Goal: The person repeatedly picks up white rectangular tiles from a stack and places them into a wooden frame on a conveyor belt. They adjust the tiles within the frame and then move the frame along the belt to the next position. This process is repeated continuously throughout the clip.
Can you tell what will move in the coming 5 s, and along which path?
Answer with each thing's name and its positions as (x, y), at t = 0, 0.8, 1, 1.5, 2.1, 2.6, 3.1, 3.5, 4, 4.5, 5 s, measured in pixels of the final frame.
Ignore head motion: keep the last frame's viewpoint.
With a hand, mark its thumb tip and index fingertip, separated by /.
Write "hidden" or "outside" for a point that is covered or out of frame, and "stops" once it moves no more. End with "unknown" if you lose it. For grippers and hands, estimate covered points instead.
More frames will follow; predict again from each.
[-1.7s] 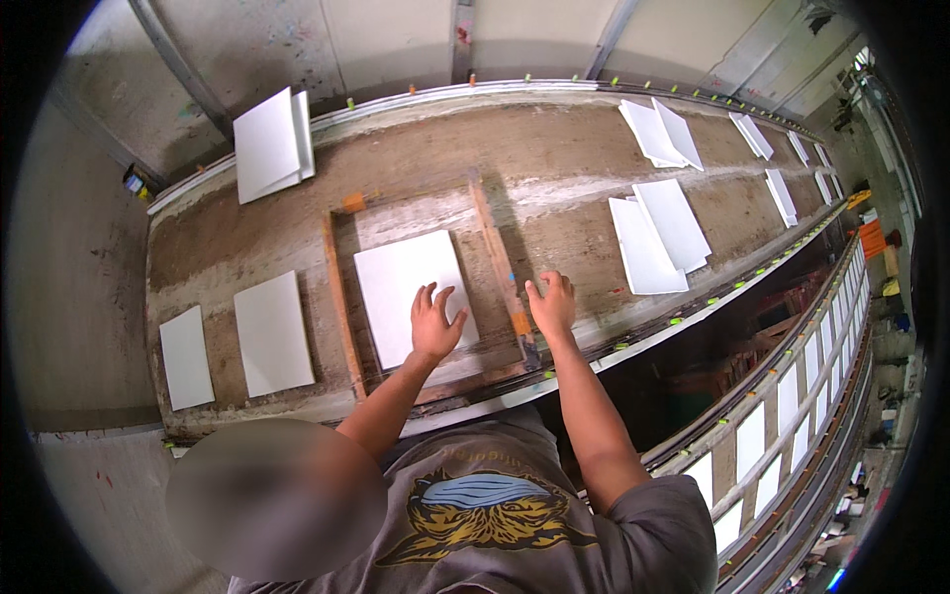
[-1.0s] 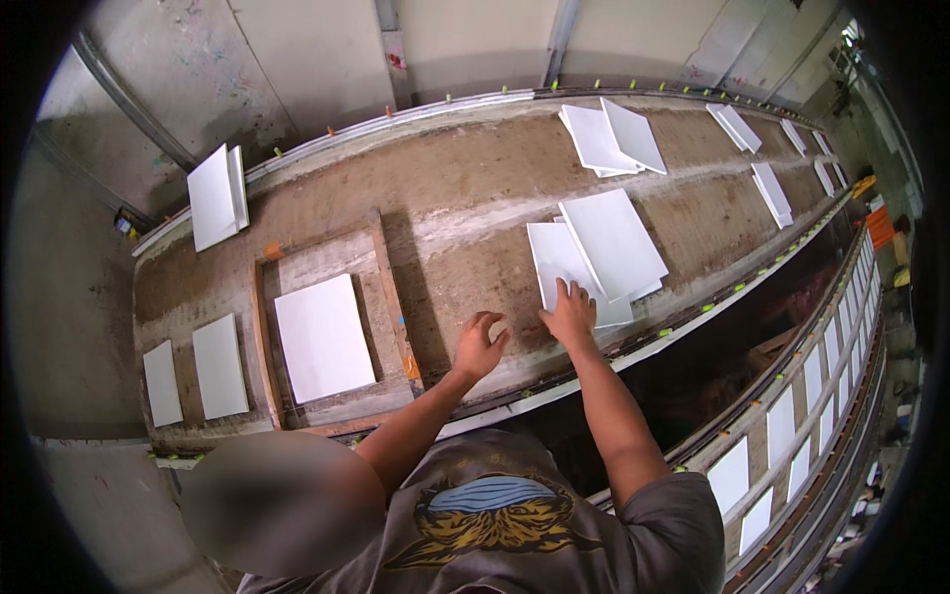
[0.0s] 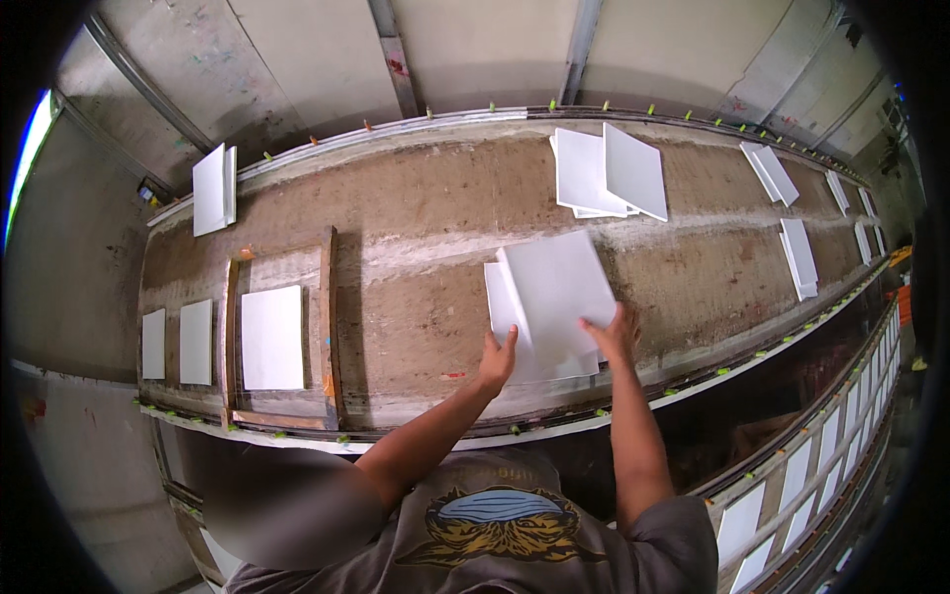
single white tile: (560, 290) (583, 221) (602, 173) (616, 163) (611, 159) (581, 119) (580, 134) (615, 237) (606, 264) stops
stack of white tiles: (548, 307) (582, 231) (598, 184) (610, 173) (607, 167) (581, 124) (573, 120) stops
stack of white tiles: (610, 172) (610, 172) (610, 172) (610, 172) (602, 178) (578, 132) hidden hidden hidden hidden hidden
left hand: (514, 327)/(496, 328) (517, 262)/(510, 260) (534, 223)/(524, 229) (570, 172)/(545, 182) (575, 171)/(570, 177) (546, 132)/(528, 136) (533, 162)/(512, 152) (566, 283)/(560, 270) (481, 306)/(472, 291) (255, 354)/(238, 343) (245, 358)/(236, 353)
right hand: (581, 323)/(619, 303) (615, 261)/(626, 244) (630, 213)/(638, 203) (641, 197)/(656, 198) (635, 196)/(637, 199) (600, 155)/(611, 158) (613, 174)/(614, 182) (648, 279)/(650, 282) (513, 313)/(528, 300) (334, 354)/(365, 327) (347, 355)/(369, 334)

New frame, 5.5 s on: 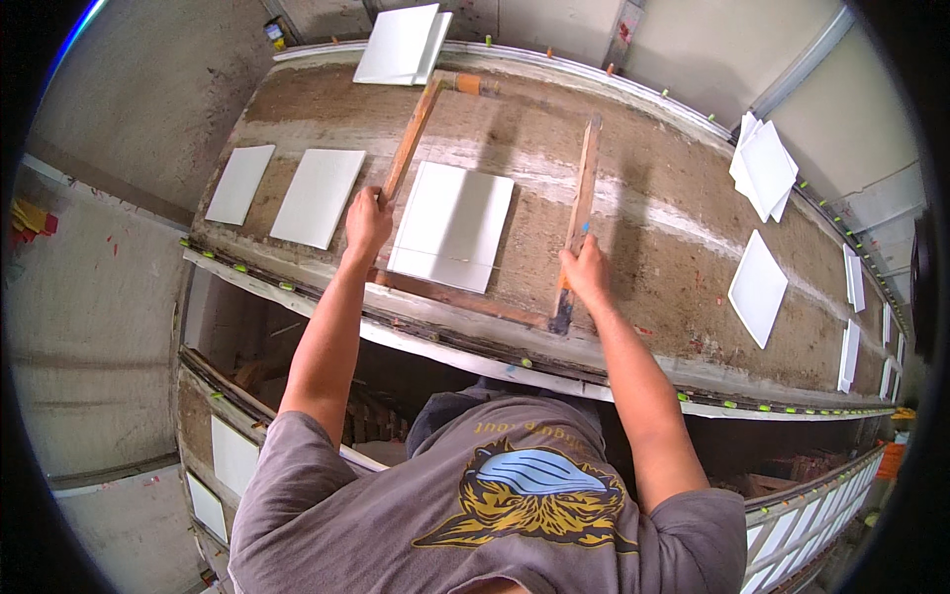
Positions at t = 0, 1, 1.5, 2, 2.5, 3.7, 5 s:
wooden frame: (490, 203) (600, 258) (609, 263) stops
single white tile: (757, 288) (757, 288) (757, 288) (757, 288) (757, 288) (755, 288) (637, 247)
left hand: (392, 205)/(378, 193) (523, 276)/(508, 260) (533, 279)/(519, 265) (532, 283)/(516, 265) (519, 303)/(508, 264) (716, 299)/(706, 288) (573, 245)/(551, 223)
right hand: (565, 252)/(586, 241) (662, 312)/(680, 297) (668, 316)/(686, 301) (665, 318)/(683, 307) (661, 330)/(679, 316) (741, 329)/(747, 339) (659, 251)/(689, 236)

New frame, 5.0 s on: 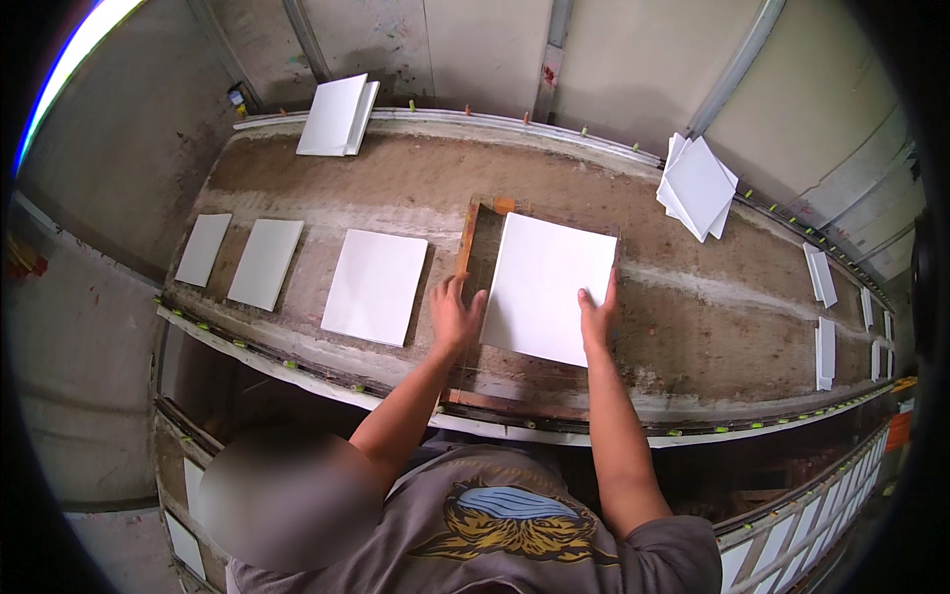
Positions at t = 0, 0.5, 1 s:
single white tile: (549, 290) (527, 315) (524, 316)
left hand: (484, 296)/(462, 277) (475, 318)/(443, 303) (475, 325)/(443, 307)
right hand: (577, 291)/(609, 271) (557, 314)/(586, 293) (552, 314)/(582, 293)

